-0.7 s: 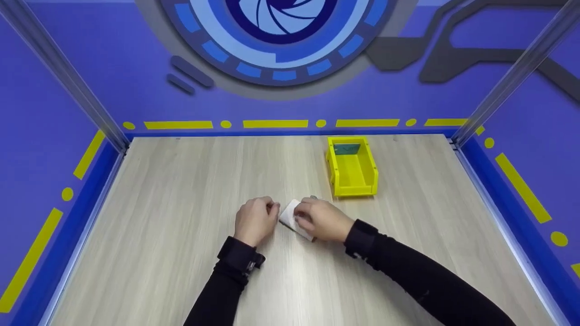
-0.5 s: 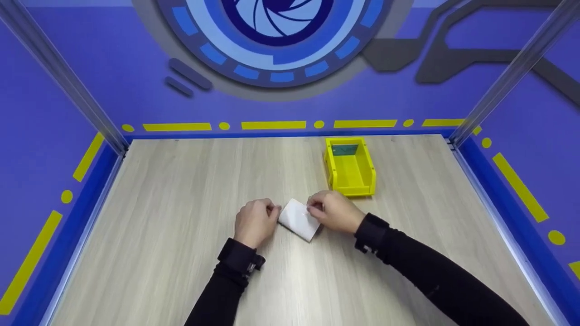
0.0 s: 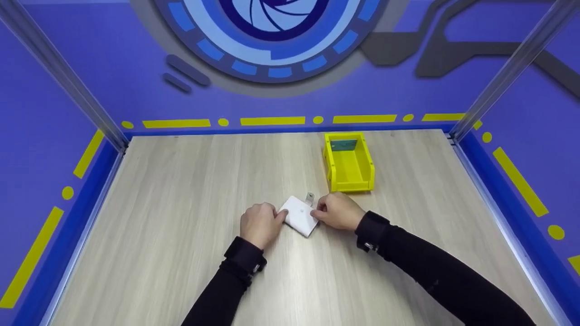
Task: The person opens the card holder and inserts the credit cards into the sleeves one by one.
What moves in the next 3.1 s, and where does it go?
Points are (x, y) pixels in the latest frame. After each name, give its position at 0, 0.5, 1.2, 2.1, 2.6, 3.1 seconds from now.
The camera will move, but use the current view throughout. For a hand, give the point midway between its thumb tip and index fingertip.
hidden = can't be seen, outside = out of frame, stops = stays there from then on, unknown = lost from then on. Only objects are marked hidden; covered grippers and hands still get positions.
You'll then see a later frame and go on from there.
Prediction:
right hand: (319, 218) (316, 229) (323, 218) (307, 221) stops

